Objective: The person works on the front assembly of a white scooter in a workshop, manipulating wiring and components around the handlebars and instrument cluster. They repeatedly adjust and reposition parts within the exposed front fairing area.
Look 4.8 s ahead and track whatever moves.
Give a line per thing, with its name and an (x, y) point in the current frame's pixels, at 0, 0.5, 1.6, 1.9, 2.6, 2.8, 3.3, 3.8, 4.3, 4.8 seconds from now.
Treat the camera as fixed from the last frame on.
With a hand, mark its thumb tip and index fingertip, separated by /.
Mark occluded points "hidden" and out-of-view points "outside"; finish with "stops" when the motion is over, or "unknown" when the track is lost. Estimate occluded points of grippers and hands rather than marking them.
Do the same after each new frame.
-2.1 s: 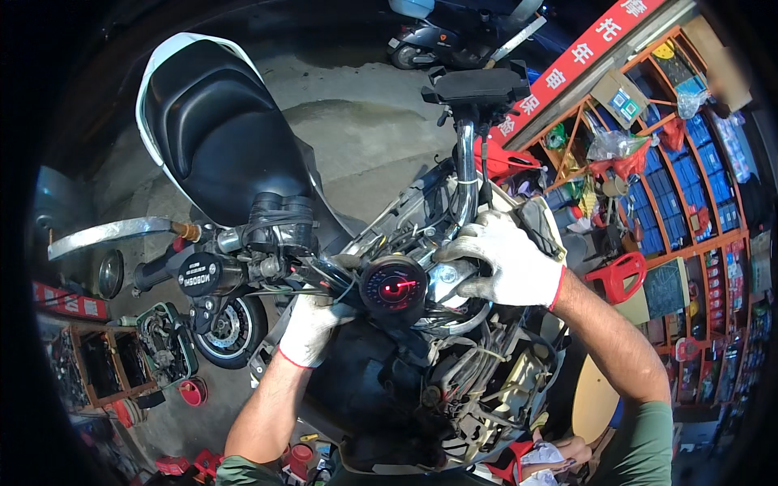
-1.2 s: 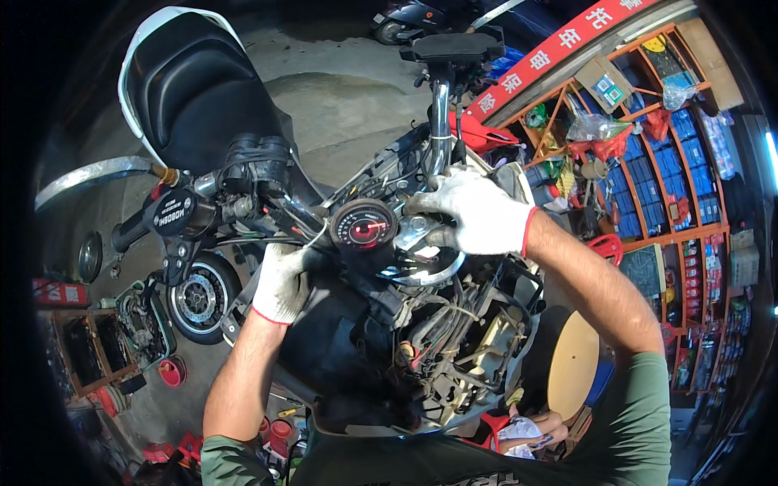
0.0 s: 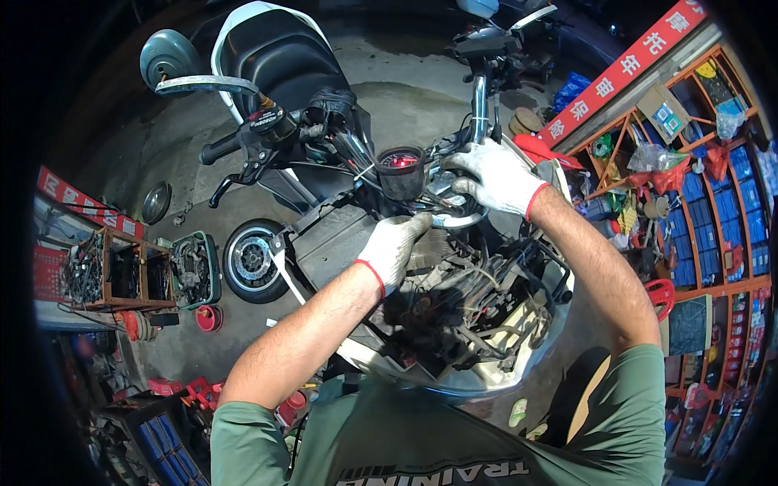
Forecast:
curved chrome trim ring: (455, 221) (453, 222) (448, 219) (447, 219) (443, 219) (438, 220) (437, 216) (430, 213) (445, 245) (463, 252)
left hand: (425, 216)/(435, 222) (420, 215)/(429, 227) (424, 208)/(429, 228) (420, 207)/(429, 226) (421, 216)/(431, 229) (416, 223)/(424, 231) (388, 194)/(397, 197) (386, 201)/(396, 200) (412, 236)/(427, 244) (394, 243)/(410, 255)
right hand: (455, 187)/(449, 163) (456, 185)/(452, 165) (455, 188)/(454, 162) (460, 196)/(465, 178) (461, 232)/(467, 216) (464, 233)/(467, 220) (470, 225)/(475, 217) (456, 224)/(465, 220) (472, 241)/(475, 238) (475, 237)/(495, 229)

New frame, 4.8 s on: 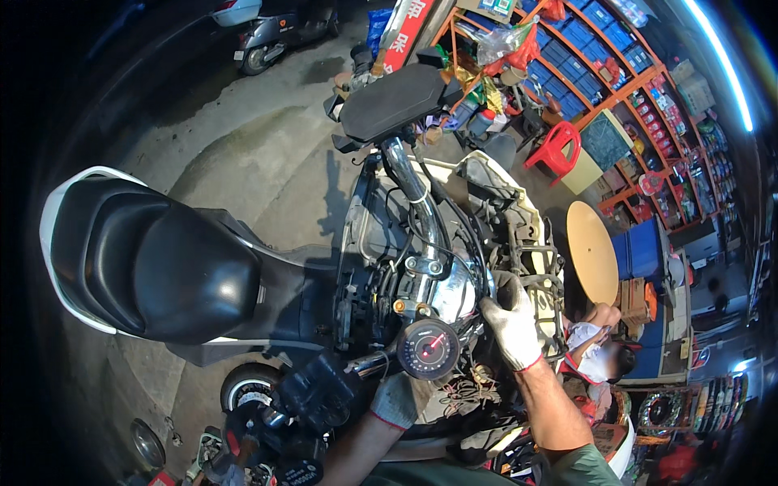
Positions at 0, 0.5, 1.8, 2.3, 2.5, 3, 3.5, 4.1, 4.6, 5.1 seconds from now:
curved chrome trim ring: (477, 313) (485, 327) (485, 332) (490, 327) (484, 330) (469, 314) (446, 307) (438, 309) (445, 318) (448, 319)
left hand: (407, 348)/(428, 344) (409, 356)/(421, 348) (417, 367)/(423, 354) (416, 368)/(420, 354) (414, 366)/(415, 351) (415, 345)/(408, 326) (443, 348)/(442, 341) (458, 259)/(461, 250) (466, 275)/(465, 267) (456, 266)/(459, 257)
right hand: (483, 300)/(488, 276) (489, 312)/(477, 271) (451, 291)/(478, 211) (462, 280)/(478, 223) (490, 286)/(486, 256) (484, 281)/(480, 284) (475, 273)/(466, 273) (451, 278)/(445, 281) (455, 283)/(448, 291) (462, 288)/(450, 290)

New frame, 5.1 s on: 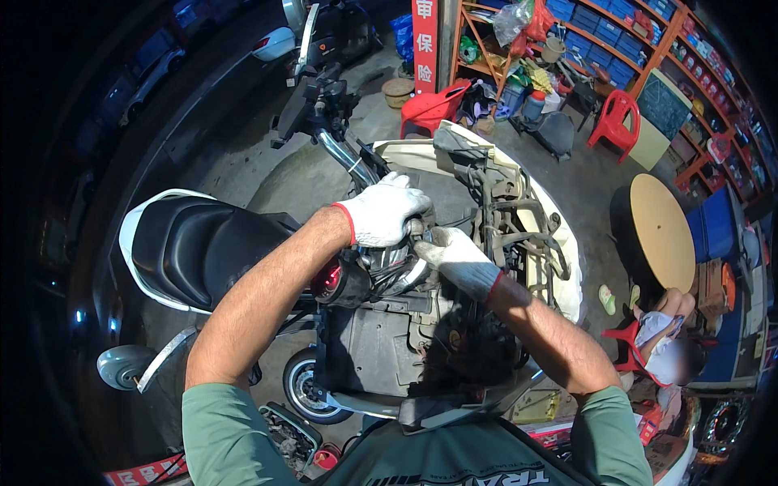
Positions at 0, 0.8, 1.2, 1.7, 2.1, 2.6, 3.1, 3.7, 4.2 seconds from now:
curved chrome trim ring: (408, 277) (407, 269) (399, 260) (397, 256) (403, 256) (407, 258) (400, 263) (403, 265) (409, 259)
left hand: (411, 226)/(419, 219) (417, 210)/(420, 189) (364, 326)/(370, 320) (359, 278)/(373, 278) (364, 280)/(361, 283) (368, 276)/(365, 280) (358, 279)/(355, 278) (378, 273)/(380, 283) (383, 274)/(381, 277)
right hand: (415, 246)/(416, 251) (417, 233)/(422, 243) (411, 229)/(419, 238) (416, 226)/(418, 233) (421, 222)/(421, 225) (424, 225)/(427, 231) (415, 239)/(427, 243) (417, 232)/(429, 239) (419, 255)/(426, 239)

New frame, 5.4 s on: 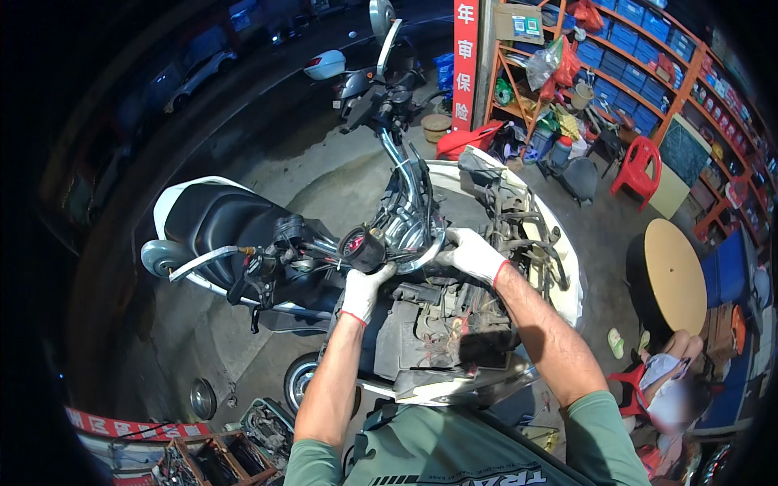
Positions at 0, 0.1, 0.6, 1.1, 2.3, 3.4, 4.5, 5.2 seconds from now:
left hand: (393, 267)/(386, 254) (397, 280)/(394, 276) (429, 221)/(439, 211) (440, 226)/(444, 224) (442, 224)/(451, 224) (446, 229)/(456, 227) (449, 227)/(462, 227) (449, 220)/(466, 223)
right hand: (435, 256)/(433, 248) (434, 254)/(433, 246) (434, 248)/(435, 246) (436, 239)/(438, 252) (439, 242)/(444, 248) (438, 242)/(450, 253) (458, 236)/(450, 243) (463, 229)/(459, 232)

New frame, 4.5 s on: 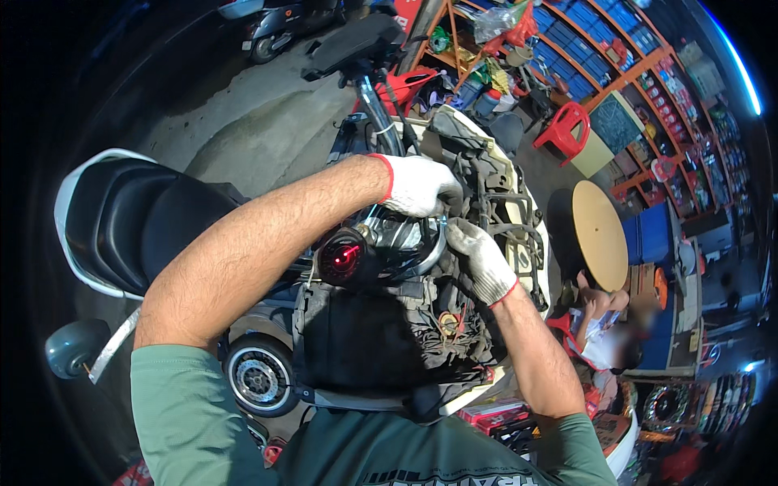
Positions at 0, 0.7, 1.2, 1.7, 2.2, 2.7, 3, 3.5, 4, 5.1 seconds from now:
left hand: (440, 212)/(451, 210) (439, 203)/(456, 206) (417, 163)/(440, 167) (311, 263)/(332, 226) (199, 362)/(176, 349) (196, 336)/(176, 324) (191, 330)/(174, 320) (170, 325)/(152, 314) (177, 329)/(160, 317) (219, 331)/(201, 315)
right hand: (448, 222)/(436, 228) (452, 212)/(438, 211) (430, 198)/(421, 202) (425, 207)/(411, 207) (429, 237)/(406, 211) (407, 255)/(408, 234) (407, 249)/(398, 208) (421, 188)/(405, 184) (422, 195)/(409, 194) (436, 165)/(426, 156)

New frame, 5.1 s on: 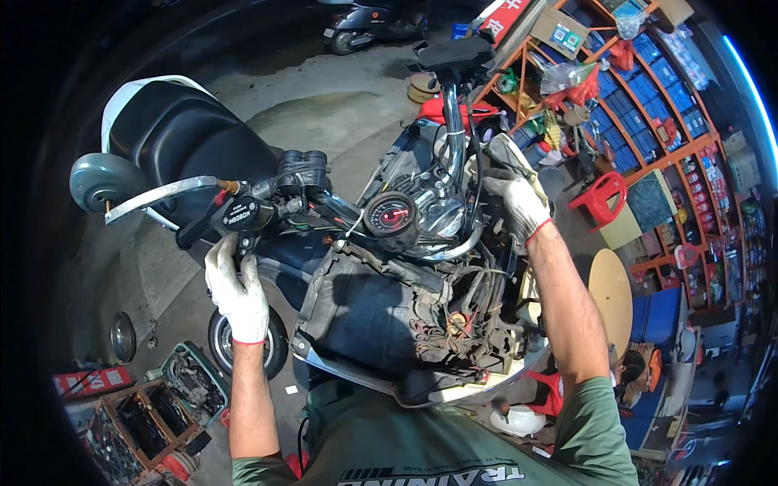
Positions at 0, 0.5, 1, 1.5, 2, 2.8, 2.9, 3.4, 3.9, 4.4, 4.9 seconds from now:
right hand: (484, 180)/(476, 171) (478, 168)/(482, 157) (472, 191)/(481, 192) (475, 186)/(488, 183) (529, 207)/(515, 205) (492, 205)/(490, 188) (477, 192)/(480, 182) (472, 179)/(486, 163) (485, 184)/(475, 178) (469, 197)/(456, 188) (480, 207)/(461, 193)

